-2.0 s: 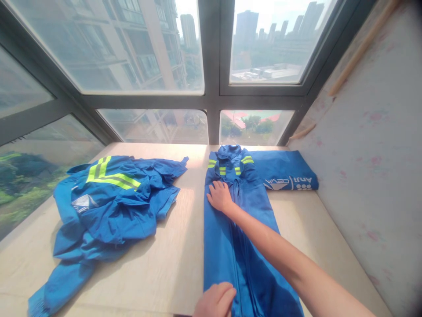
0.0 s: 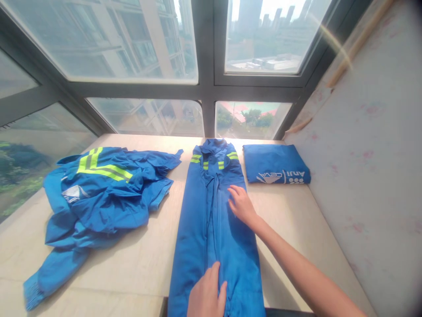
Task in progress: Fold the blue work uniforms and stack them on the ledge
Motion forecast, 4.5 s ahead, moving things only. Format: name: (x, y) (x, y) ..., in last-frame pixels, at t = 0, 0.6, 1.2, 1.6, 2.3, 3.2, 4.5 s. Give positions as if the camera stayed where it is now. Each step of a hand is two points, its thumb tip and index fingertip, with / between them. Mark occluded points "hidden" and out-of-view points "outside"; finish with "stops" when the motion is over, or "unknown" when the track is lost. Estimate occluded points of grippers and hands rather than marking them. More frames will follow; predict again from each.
blue work jacket with reflective stripes: (216, 229) (217, 228) (219, 229) (220, 228) (219, 227) (218, 232) (214, 211)
left hand: (218, 279)/(219, 263) (231, 276)/(223, 259) (207, 303)/(207, 281) outside/(205, 292) outside/(206, 298) (218, 273)/(221, 260) (220, 243)/(219, 220)
right hand: (231, 199)/(226, 190) outside/(232, 276) (259, 279)/(254, 263) (263, 297)/(256, 273) outside/(232, 289) (242, 259)/(234, 255) (191, 163)/(192, 157)

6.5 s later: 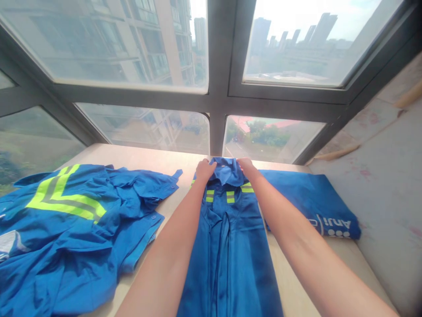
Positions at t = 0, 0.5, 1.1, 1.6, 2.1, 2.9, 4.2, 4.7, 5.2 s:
blue work jacket with reflective stripes: (228, 242) (228, 239) (226, 239) (226, 238) (225, 238) (224, 236) (226, 274) (224, 309) outside
left hand: (214, 163)/(210, 163) (209, 166)/(209, 164) (206, 165)/(208, 166) (208, 162)/(210, 162) (212, 162)/(214, 159) (212, 162)/(207, 159) (199, 304)/(202, 278) outside outside

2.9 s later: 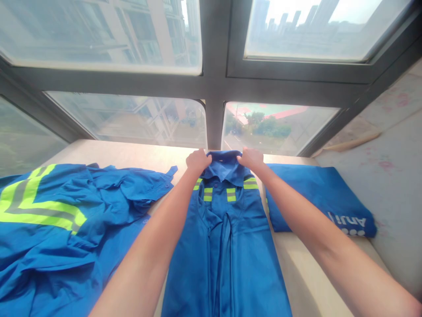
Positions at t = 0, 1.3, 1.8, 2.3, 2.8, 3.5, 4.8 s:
blue work jacket with reflective stripes: (226, 238) (228, 285) outside outside outside outside outside
left hand: (209, 157)/(204, 154) outside/(201, 292) outside outside outside outside outside
right hand: (237, 157)/(242, 155) (253, 255)/(248, 234) outside outside outside outside outside

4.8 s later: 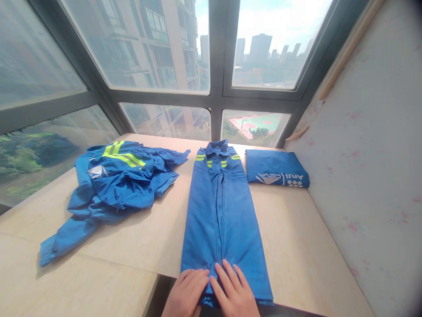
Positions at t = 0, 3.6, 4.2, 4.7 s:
blue work jacket with reflective stripes: (221, 222) (226, 208) (224, 206) (224, 211)
left hand: (201, 297)/(212, 281) (198, 208)/(204, 204) (203, 207)/(205, 206) (202, 214)/(202, 210)

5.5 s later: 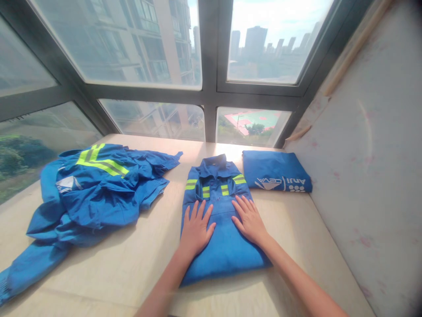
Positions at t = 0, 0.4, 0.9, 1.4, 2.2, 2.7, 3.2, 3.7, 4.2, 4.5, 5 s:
blue work jacket with reflective stripes: (221, 220) (223, 254) (224, 261) (224, 258) (223, 214) (226, 221) (223, 220) (224, 222) (227, 240) stops
left hand: (212, 223)/(213, 206) (209, 267)/(212, 241) (178, 259)/(197, 254) (183, 249)/(197, 246) (191, 220)/(193, 225) (195, 223)/(193, 222) (228, 215)/(227, 199) (228, 216)/(227, 201) (215, 219)/(213, 202) (216, 217)/(214, 201) (188, 237)/(183, 233)
right hand: (234, 218)/(232, 202) (240, 262)/(237, 237) (269, 265)/(253, 260) (266, 257)/(252, 256) (257, 213)/(252, 221) (263, 219)/(260, 231) (235, 211)/(235, 198) (235, 213)/(237, 200) (240, 216)/(244, 201) (239, 216)/(243, 201) (272, 242)/(275, 237)

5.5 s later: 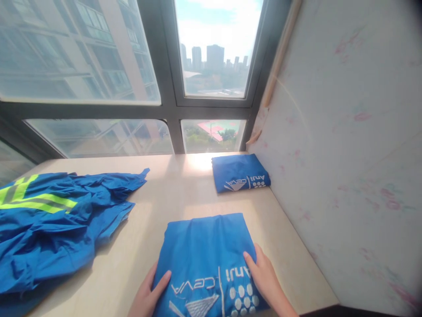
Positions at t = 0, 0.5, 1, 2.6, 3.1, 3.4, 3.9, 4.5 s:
blue work jacket with reflective stripes: (208, 269) (240, 166) (236, 166) (241, 169) stops
blue work jacket with reflective stripes: (53, 218) (53, 218) (53, 218) (34, 226) (21, 207) (115, 222) (176, 232) (179, 241)
left hand: (167, 271)/(165, 263) (214, 167)/(213, 167) (223, 173)/(216, 168) outside outside unknown
right hand: (247, 253)/(247, 246) (267, 156)/(268, 155) (252, 166)/(255, 164) (225, 238)/(223, 226) (225, 236)/(222, 225) (225, 235)/(223, 223) (232, 228)/(231, 217) (206, 256)/(199, 243)

